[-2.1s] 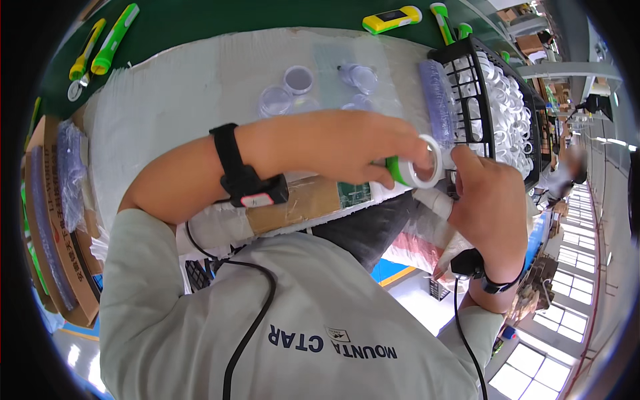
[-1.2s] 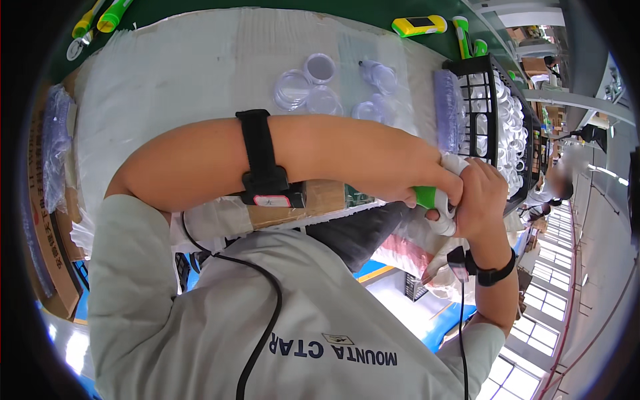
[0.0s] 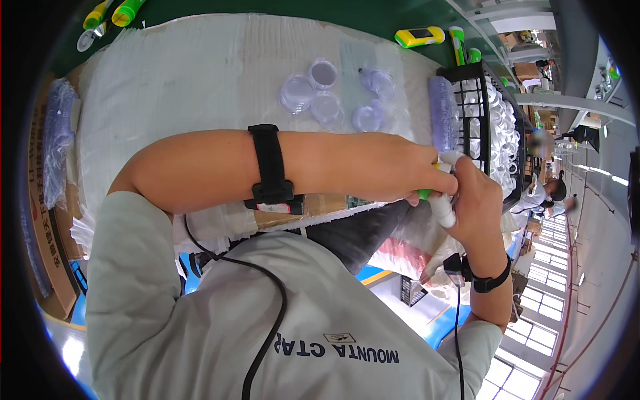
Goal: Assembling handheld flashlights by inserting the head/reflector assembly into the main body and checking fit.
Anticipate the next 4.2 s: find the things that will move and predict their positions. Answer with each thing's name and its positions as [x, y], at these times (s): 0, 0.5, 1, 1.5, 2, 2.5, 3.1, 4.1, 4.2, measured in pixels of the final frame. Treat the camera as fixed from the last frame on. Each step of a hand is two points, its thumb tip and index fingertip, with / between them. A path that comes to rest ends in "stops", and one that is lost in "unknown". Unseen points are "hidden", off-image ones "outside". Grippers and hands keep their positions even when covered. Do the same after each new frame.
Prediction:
green and yellow flashlight: [426, 190] [407, 209] [419, 224] [421, 246] [455, 264] [416, 146] [448, 59] stops
green and yellow flashlight: [128, 10] [128, 10] [128, 10] [128, 10] [128, 10] [128, 10] [128, 10] [314, 139] [307, 141]
white plastic ring: [443, 186] [474, 228] [456, 234] [434, 251] [472, 270] [449, 168] [474, 55] stops
left hand: [414, 203]/[441, 196] [411, 240]/[447, 192] [400, 241]/[434, 206] [403, 243]/[426, 220] [401, 268]/[440, 242] [398, 155]/[440, 130] outside [327, 187]/[405, 144] [334, 194]/[410, 152]
right hand: [426, 187]/[454, 180] [459, 264]/[479, 196] [457, 320]/[526, 213] [420, 316]/[495, 231] [448, 315]/[518, 235] [449, 207]/[491, 152] [404, 186]/[417, 164] [337, 177]/[382, 126] [333, 182]/[376, 130]

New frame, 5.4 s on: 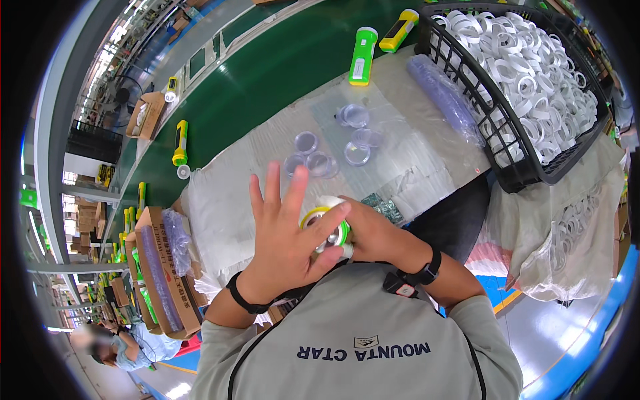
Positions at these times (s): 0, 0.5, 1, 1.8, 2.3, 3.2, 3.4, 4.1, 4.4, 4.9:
green and yellow flashlight: [328, 229] [364, 218] [359, 218] [372, 214] [359, 213] [375, 192] [373, 179] [365, 181] [370, 186] [371, 188]
white plastic ring: hidden hidden hidden hidden hidden hidden [484, 126] [417, 153] [412, 150] [327, 204]
clear plastic lens: hidden hidden [381, 133] [354, 219] [352, 218] [362, 200] [357, 186] [344, 190] [345, 196] [346, 196]
left hand: [341, 239]/[334, 202] [341, 231]/[354, 208] [358, 246]/[358, 203] [368, 250]/[361, 194] [368, 246]/[360, 196] [375, 223]/[361, 182] [371, 209]/[351, 172] [357, 217]/[337, 169] [360, 223]/[337, 166] [358, 221]/[325, 164]
right hand: [329, 247]/[321, 213] [388, 160]/[391, 144] [380, 134]/[378, 122] [361, 212]/[339, 137] [425, 168]/[399, 109] [539, 93]/[543, 78] [487, 131]/[491, 122] [419, 168]/[413, 131] [419, 172]/[406, 117] [357, 218]/[285, 154]

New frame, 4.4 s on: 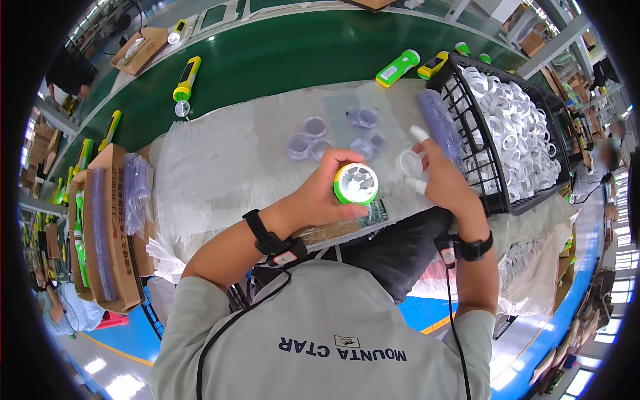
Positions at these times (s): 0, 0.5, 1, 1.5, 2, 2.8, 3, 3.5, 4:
green and yellow flashlight: [355, 186] [343, 185] [334, 189] [325, 195] [303, 203] [387, 242] [425, 255] [413, 203] [434, 239]
white plastic ring: [410, 163] [354, 181] [352, 184] [350, 188] [338, 195] [442, 200] [466, 211] [451, 188] [452, 195]
clear plastic lens: [357, 183] [362, 182] [361, 186] [373, 187] [379, 191] hidden hidden hidden hidden
left hand: [363, 212]/[358, 155] [362, 209]/[357, 148] [346, 202]/[369, 182] [359, 205]/[382, 180] [362, 213]/[387, 189] [385, 261]/[398, 237] [399, 271]/[413, 251] [363, 223]/[370, 176] [386, 259]/[411, 238]
right hand: [410, 182]/[414, 135] [372, 203]/[348, 123] [369, 190]/[352, 140] [376, 205]/[358, 157] [372, 210]/[344, 156] [447, 212]/[442, 118] [460, 222]/[444, 142] [445, 184]/[469, 123] [457, 202]/[452, 121]

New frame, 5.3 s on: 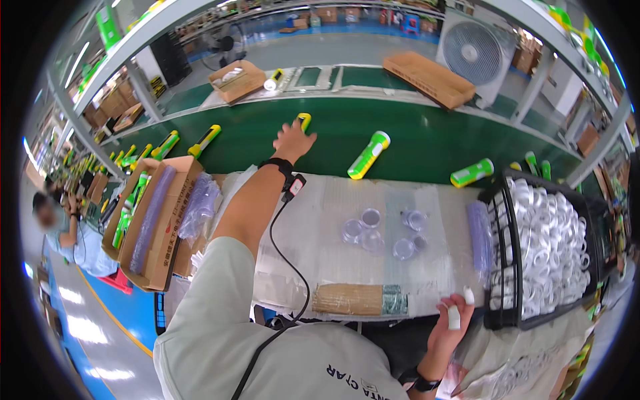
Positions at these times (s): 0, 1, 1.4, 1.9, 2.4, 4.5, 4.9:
green and yellow flashlight: [299, 126] [371, 275] [379, 281] [389, 288] [399, 296] [374, 291] [377, 285]
clear plastic lens: hidden hidden hidden hidden [453, 269] [378, 290] [382, 283]
left hand: [312, 137]/[297, 123] [373, 285]/[388, 270] [374, 308]/[397, 281] [406, 310]/[412, 302] [401, 318]/[417, 288] [373, 317]/[395, 275] [372, 312]/[392, 267]
right hand: [455, 307]/[466, 290] [355, 286]/[377, 259] [359, 300]/[357, 270] [425, 249]/[436, 232] [448, 265]/[466, 232] [565, 289]/[569, 271] [531, 302]/[528, 288]

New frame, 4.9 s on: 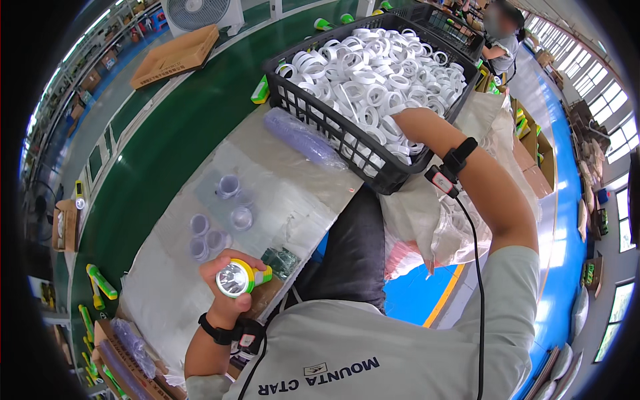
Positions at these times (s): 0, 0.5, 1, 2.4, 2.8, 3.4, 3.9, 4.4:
green and yellow flashlight: [241, 277] [244, 281] [255, 282] [250, 284] [247, 284] [262, 263] [259, 275] [265, 257]
white plastic ring: hidden [364, 142] [290, 219] [250, 273] [243, 283] [264, 260] [258, 275] hidden
clear plastic lens: [232, 279] [244, 280] [258, 279] [255, 269] [253, 274] [261, 271] [268, 268] hidden
left hand: [254, 305]/[225, 259] [265, 301]/[239, 259] [277, 299]/[249, 258] [264, 287]/[261, 269] [263, 285]/[265, 268] [273, 278]/[276, 261] [270, 274]/[268, 256] [277, 276]/[279, 264]
right hand: [410, 129]/[396, 122] [370, 156]/[362, 130] [295, 231]/[273, 204] [284, 276]/[204, 252] [258, 287]/[200, 251] [271, 261]/[228, 235] [264, 272]/[220, 257] [278, 268]/[246, 247]

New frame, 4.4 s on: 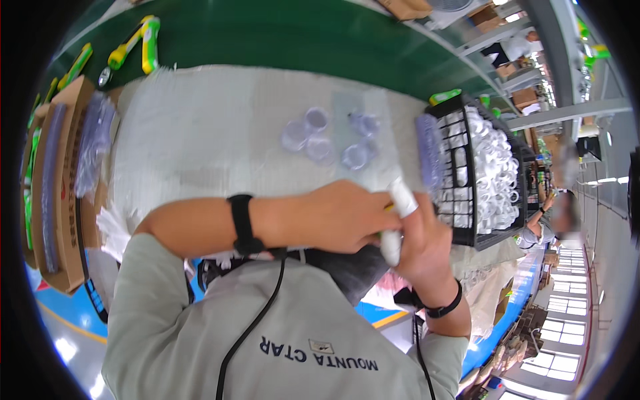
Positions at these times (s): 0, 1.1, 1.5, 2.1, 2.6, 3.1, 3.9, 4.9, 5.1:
green and yellow flashlight: [388, 212] [373, 223] [367, 228] [353, 231] [398, 243] [397, 222] [395, 209] [377, 194] [369, 131]
white plastic ring: hidden [385, 221] [379, 228] [383, 218] [456, 225] [449, 215] [439, 205] [394, 201] [407, 131]
clear plastic lens: hidden [383, 221] [374, 226] [378, 216] [449, 220] [447, 211] hidden [396, 202] hidden
left hand: [377, 233]/[391, 226] [353, 232]/[388, 225] [345, 232]/[376, 227] [346, 228]/[378, 221] [357, 295]/[386, 261] [366, 240]/[375, 206] [356, 224]/[376, 186] [369, 206]/[392, 175] [355, 153]/[355, 117]
right hand: [385, 228]/[395, 193] [352, 236]/[399, 180] [351, 249]/[378, 178] [347, 235]/[395, 176] [463, 260]/[478, 154] [467, 233]/[471, 158] [466, 219]/[461, 165] [451, 258]/[470, 181] [411, 194]/[425, 176]

